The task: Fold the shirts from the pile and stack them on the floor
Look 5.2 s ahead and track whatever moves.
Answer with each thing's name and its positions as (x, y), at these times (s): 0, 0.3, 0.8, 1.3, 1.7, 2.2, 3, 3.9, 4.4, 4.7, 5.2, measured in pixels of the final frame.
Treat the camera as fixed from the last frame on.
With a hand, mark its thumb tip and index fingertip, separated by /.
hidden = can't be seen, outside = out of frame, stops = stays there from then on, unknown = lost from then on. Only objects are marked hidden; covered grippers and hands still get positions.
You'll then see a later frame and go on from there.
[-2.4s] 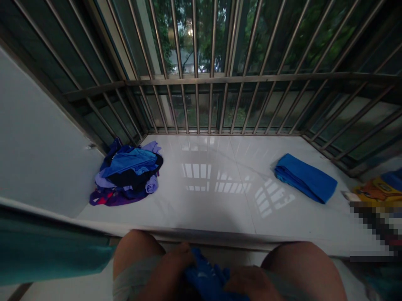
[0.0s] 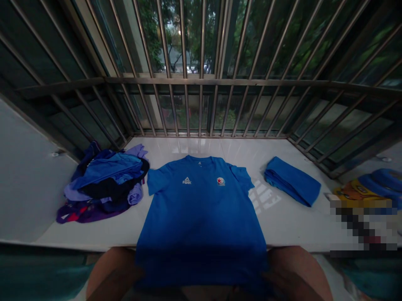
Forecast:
blue T-shirt with small chest logos: (201, 217) (202, 218) (207, 215) (198, 218) (199, 218) (195, 220) (202, 219) (200, 214) (204, 233) (207, 249) (204, 202)
left hand: (134, 285)/(146, 265) (172, 220)/(174, 206) (181, 204)/(179, 192) (181, 204)/(179, 191) (174, 200)/(171, 189) (156, 203)/(154, 204) (172, 188)/(168, 186) (135, 239)/(132, 236) unknown
right hand: (272, 287)/(259, 270) (253, 205)/(253, 197) (271, 194)/(270, 198) (229, 229)/(222, 220) (231, 221)/(232, 204) (232, 220)/(232, 206) (230, 186)/(232, 185) unknown

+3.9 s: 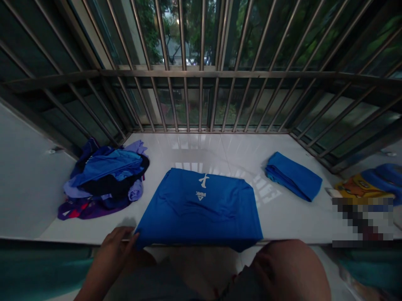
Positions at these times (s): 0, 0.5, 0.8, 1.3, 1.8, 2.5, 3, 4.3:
blue T-shirt with small chest logos: (201, 209) (205, 228) (208, 243) (205, 197) (206, 204) (210, 190) (208, 190) (210, 208)

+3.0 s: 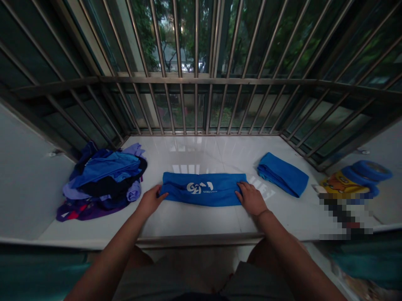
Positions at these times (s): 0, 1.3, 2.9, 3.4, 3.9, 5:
blue T-shirt with small chest logos: (203, 189) (205, 206) (212, 217) (248, 194) (285, 172) (285, 172)
blue Yantai Marathon T-shirt: (106, 167) (106, 167) (106, 167) (106, 167) (106, 167) (219, 234)
left hand: (167, 193)/(163, 193) (150, 207)/(147, 212) (177, 226)/(178, 214) (177, 226)/(179, 217) (147, 196)/(148, 190) (200, 243)/(204, 237)
right hand: (236, 191)/(236, 184) (262, 209)/(264, 211) (213, 208)/(208, 201) unknown

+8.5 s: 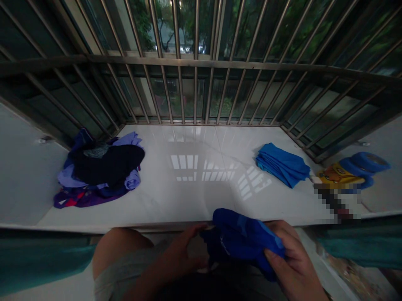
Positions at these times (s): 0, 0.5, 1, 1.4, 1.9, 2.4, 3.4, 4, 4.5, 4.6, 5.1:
blue Yantai Marathon T-shirt: (242, 240) (239, 247) (213, 225) (229, 237) (186, 257) (205, 260) (225, 239) (220, 258) (207, 237) (203, 236) (194, 236)
left hand: (203, 263)/(205, 226) (209, 239)/(208, 245) (186, 224)/(189, 229) (174, 251)/(173, 242) unknown
right hand: (266, 248)/(256, 243) (276, 242)/(261, 224) (237, 223)/(241, 232) (276, 230)/(270, 235) (220, 293)/(211, 272) (234, 240)/(227, 240) (266, 235)/(259, 229) (230, 271)/(234, 278) (252, 245)/(252, 247) (250, 244)/(246, 242) (231, 233)/(229, 234)

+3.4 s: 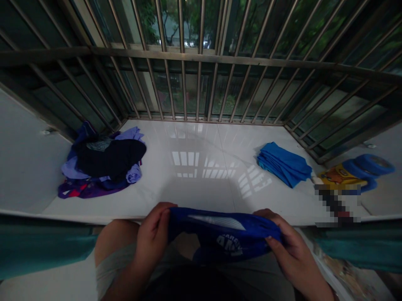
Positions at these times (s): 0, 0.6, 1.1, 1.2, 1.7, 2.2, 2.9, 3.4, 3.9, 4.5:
blue Yantai Marathon T-shirt: (223, 234) (217, 252) (205, 232) (201, 230) (193, 230) (194, 231) (207, 236) (198, 233) (190, 222) (205, 164)
left hand: (167, 210)/(175, 210) (210, 263)/(212, 232) (165, 226)/(176, 213) (160, 226)/(173, 211) (161, 227)/(173, 221) (174, 233)/(181, 221) (164, 230)/(170, 230) (139, 219)/(147, 212) unknown
right hand: (264, 232)/(256, 226) (227, 264)/(229, 271) (249, 241)/(249, 243) (247, 240)/(243, 238) (229, 229)/(227, 229) (214, 233)/(203, 222) (251, 243)/(238, 233) (248, 248)/(244, 249) (264, 195)/(269, 198) (217, 170)/(217, 165)

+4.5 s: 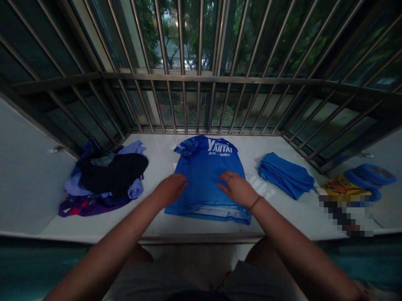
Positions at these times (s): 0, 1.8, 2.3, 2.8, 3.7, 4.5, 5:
blue Yantai Marathon T-shirt: (207, 177) (222, 67) (209, 142) (203, 211) stops
left hand: (185, 182)/(187, 182) outside/(143, 7) (139, 159)/(146, 154) (143, 291)/(156, 264) (186, 192)/(185, 180) (174, 179)/(175, 173) (185, 181)/(187, 175)
right hand: (219, 184)/(219, 178) outside/(338, 0) (282, 163)/(281, 154) (263, 281)/(249, 265) (232, 199)/(234, 188) (238, 187)/(240, 188) (247, 205)/(249, 205)

